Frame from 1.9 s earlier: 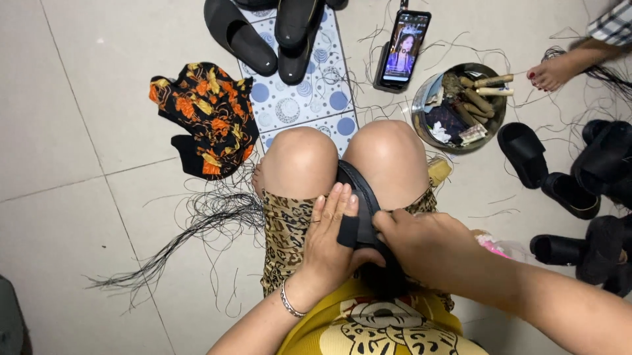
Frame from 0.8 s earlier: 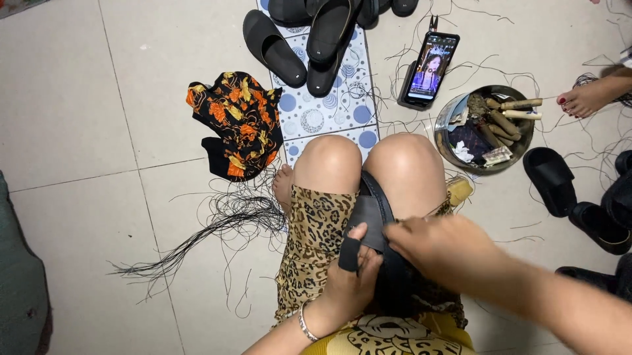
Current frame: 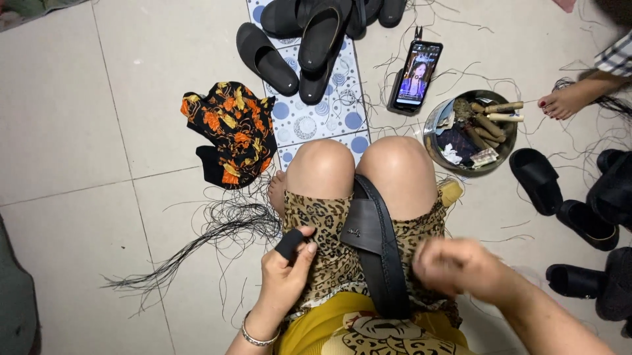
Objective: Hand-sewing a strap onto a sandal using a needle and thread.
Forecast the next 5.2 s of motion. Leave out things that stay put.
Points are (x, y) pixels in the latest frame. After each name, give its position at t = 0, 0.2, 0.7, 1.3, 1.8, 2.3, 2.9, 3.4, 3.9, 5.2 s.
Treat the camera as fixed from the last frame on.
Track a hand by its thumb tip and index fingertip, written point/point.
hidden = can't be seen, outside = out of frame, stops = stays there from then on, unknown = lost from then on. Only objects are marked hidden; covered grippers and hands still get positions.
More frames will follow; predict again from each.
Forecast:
black slide sandal with silver logo: (377, 244) (377, 244) (377, 244) (377, 244) (377, 244) (382, 244) (376, 231) (386, 234) (382, 227) hidden
wooden-handled sewing awl: (444, 264) (433, 237) hidden hidden hidden (423, 258) (423, 259) (417, 245) hidden hidden
left hand: (314, 248)/(313, 232) (312, 249)/(311, 231) (237, 237)/(241, 224) (341, 259)/(316, 258) (314, 302)/(319, 301) (253, 251)/(257, 235) (292, 252)/(282, 232) (395, 264)/(379, 207) (393, 252)/(378, 204) unknown
right hand: (421, 278)/(428, 284) (431, 255)/(418, 235) (577, 192)/(568, 189) (413, 273)/(413, 271) (444, 205)/(435, 214) (406, 265)/(409, 211) (406, 264)/(414, 220) (429, 264)/(403, 242) (413, 256)/(403, 232) (434, 89)/(426, 63)

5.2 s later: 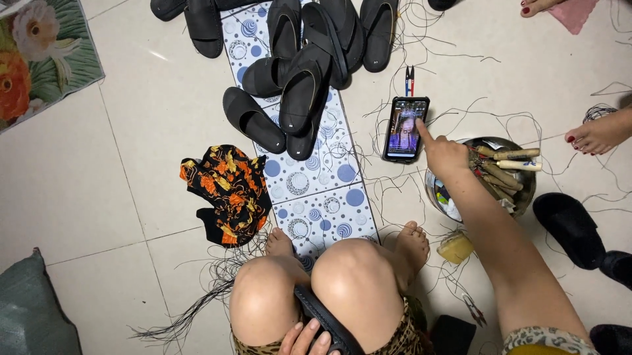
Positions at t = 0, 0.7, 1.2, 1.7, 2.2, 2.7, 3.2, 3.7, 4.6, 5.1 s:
black slide sandal with silver logo: hidden hidden (326, 321) (330, 320) outside outside outside outside outside outside
right hand: (431, 150)/(420, 122) (426, 168)/(410, 140) (423, 169)/(408, 142) (400, 186)/(400, 161) (422, 263)/(417, 236) outside outside outside outside outside

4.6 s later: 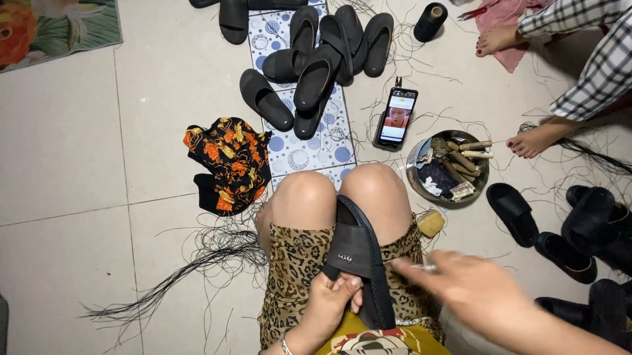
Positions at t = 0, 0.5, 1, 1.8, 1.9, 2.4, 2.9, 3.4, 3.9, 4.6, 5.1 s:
black slide sandal with silver logo: (359, 260) (367, 253) (367, 253) (367, 253) (367, 253) (367, 253) (367, 253) (373, 250) (368, 248) (367, 255) (368, 259)
wooden-handled sewing awl: (427, 268) (444, 292) hidden hidden hidden hidden hidden (414, 262) hidden hidden hidden
left hand: (357, 280)/(357, 284) (334, 279)/(337, 258) (327, 281)/(334, 264) (318, 280)/(298, 263) (343, 280)/(323, 269) (221, 242)/(242, 257) (280, 240)/(248, 216) (387, 286)/(364, 222) (387, 281)/(361, 221) (358, 301)/(362, 295) (368, 282)/(368, 286)
right hand: (448, 283)/(400, 257) (422, 303)/(433, 312) (412, 307)/(412, 306) unknown

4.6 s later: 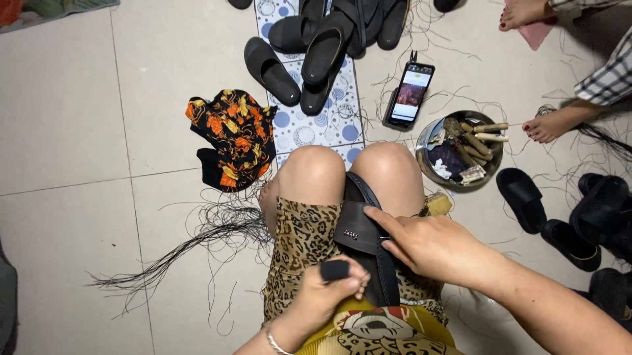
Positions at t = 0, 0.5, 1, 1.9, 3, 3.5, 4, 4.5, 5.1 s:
left hand: (357, 283)/(361, 277) (367, 264)/(367, 268) (372, 259)/(373, 257) (342, 273)/(349, 256) (247, 254)/(252, 240) (333, 252)/(326, 248) (241, 234)/(251, 262) (337, 250)/(302, 199) (388, 254)/(370, 202)
right hand: (388, 241)/(376, 205) (390, 247)/(378, 213) (400, 251)/(390, 220) (439, 263)/(434, 262) (518, 207)/(522, 198) (450, 235)/(451, 211) (417, 228)/(422, 255) (434, 247)/(407, 221) (409, 254)/(394, 232)

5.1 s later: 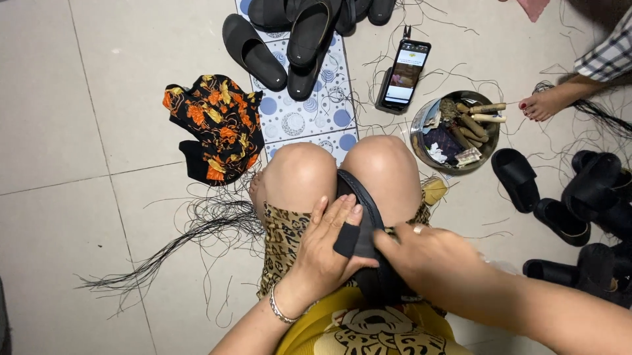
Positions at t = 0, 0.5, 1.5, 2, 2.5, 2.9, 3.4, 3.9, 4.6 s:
wooden-handled sewing awl: hidden hidden (433, 290) (431, 254) (429, 228) (421, 254) (483, 206) (409, 247) hidden
left hand: (380, 261)/(358, 208) (333, 303)/(333, 298) (330, 270)/(336, 256) (273, 267)/(279, 250) (343, 298)/(337, 302) (341, 276)/(310, 293) (283, 297)/(289, 278) (374, 279)/(355, 214) (377, 271)/(353, 204)
right hand: (401, 259)/(386, 237) (392, 256)/(390, 245) (405, 296)/(412, 306) (506, 192)/(511, 187) (428, 235)/(424, 208) (404, 263)/(393, 267) (465, 196)/(470, 165) (415, 264)/(389, 244) (397, 257)/(393, 244)

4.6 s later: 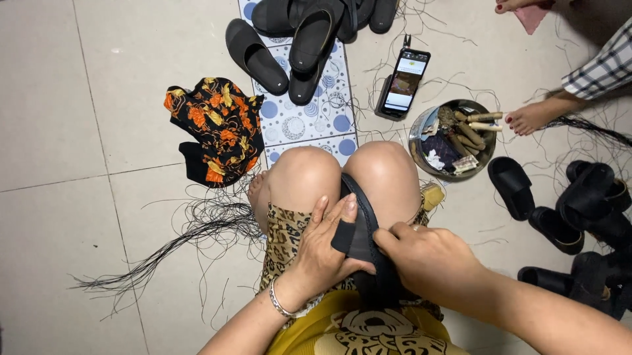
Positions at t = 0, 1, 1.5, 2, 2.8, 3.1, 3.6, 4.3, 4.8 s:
wooden-handled sewing awl: hidden hidden hidden (436, 267) (428, 244) (426, 237) (419, 262) (487, 205) (408, 243)
left hand: (377, 271)/(354, 203) (355, 258)/(355, 259) (365, 271)/(366, 270) (326, 266)/(330, 262) (236, 260)/(232, 244) (348, 307)/(339, 317) (310, 290)/(322, 304) (219, 255)/(212, 248) (376, 270)/(359, 209)
right hand: (397, 257)/(393, 244) (388, 242)/(386, 234) (428, 276)/(400, 244) (415, 273)/(421, 283) (579, 181)/(580, 175) (414, 235)/(411, 202) (402, 264)/(394, 266) (471, 197)/(473, 165) (417, 258)/(389, 237)

